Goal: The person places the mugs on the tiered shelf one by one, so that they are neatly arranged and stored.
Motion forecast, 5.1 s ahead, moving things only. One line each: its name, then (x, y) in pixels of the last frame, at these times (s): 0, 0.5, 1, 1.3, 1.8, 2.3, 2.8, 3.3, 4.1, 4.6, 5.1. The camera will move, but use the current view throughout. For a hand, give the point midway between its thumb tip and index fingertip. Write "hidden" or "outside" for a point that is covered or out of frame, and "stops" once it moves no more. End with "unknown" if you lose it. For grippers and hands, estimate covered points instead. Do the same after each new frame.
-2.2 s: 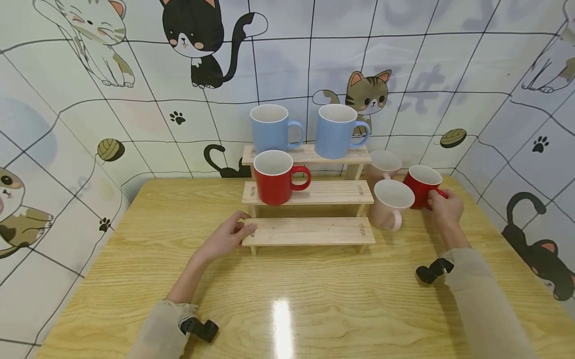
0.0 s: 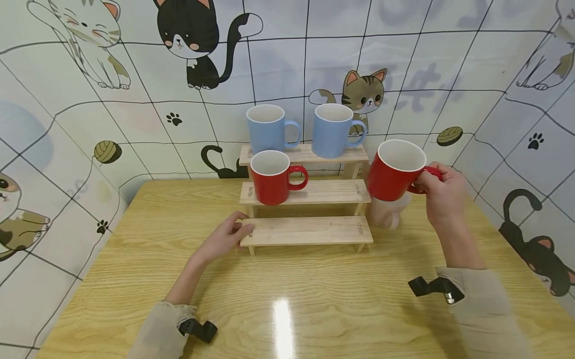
red mug: (395, 171) (356, 180) (345, 180) (340, 178) stops
right hand: (422, 175) (384, 181) (372, 182) (365, 179) (364, 176) (363, 174) (375, 169) (402, 180) (412, 213) (405, 216) (388, 220)

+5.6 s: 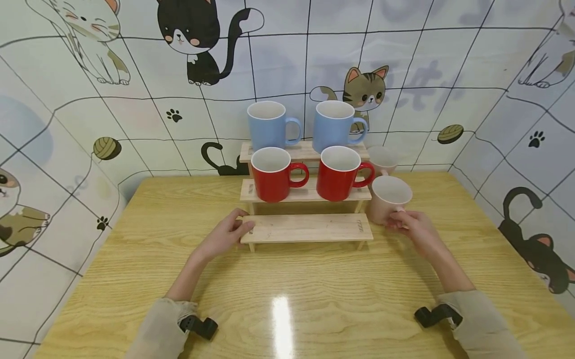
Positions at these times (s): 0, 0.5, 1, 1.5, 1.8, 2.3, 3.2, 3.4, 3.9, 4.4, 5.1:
pale pink mug: (389, 200) (394, 201) (402, 197) (417, 196) (414, 199) (377, 212) (310, 220) (299, 219) (278, 218) (271, 218) (271, 218)
right hand: (395, 219) (406, 216) (417, 212) (434, 210) (432, 212) (399, 224) (334, 229) (324, 230) (303, 227) (299, 228) (298, 223)

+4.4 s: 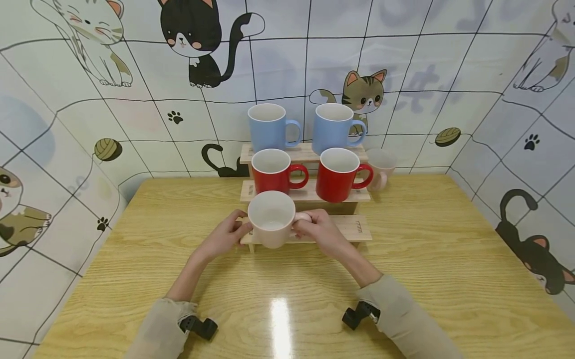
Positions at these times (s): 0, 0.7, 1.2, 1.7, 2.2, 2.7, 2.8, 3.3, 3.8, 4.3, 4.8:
right hand: (299, 228) (297, 224) (302, 220) (316, 224) (341, 222) (371, 214) (377, 210) (395, 196) (393, 184) (382, 179) (387, 178)

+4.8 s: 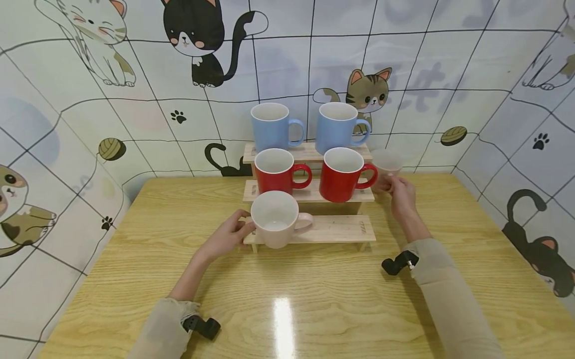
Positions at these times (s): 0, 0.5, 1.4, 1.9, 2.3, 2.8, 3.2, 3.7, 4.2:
pale pink mug: (385, 170) (387, 179) (418, 193) (420, 204) (407, 212) (380, 221) (361, 220) (348, 218) (345, 218)
right hand: (392, 178) (403, 185) (447, 201) (452, 212) (441, 218) (412, 225) (393, 226) (379, 224) (375, 222)

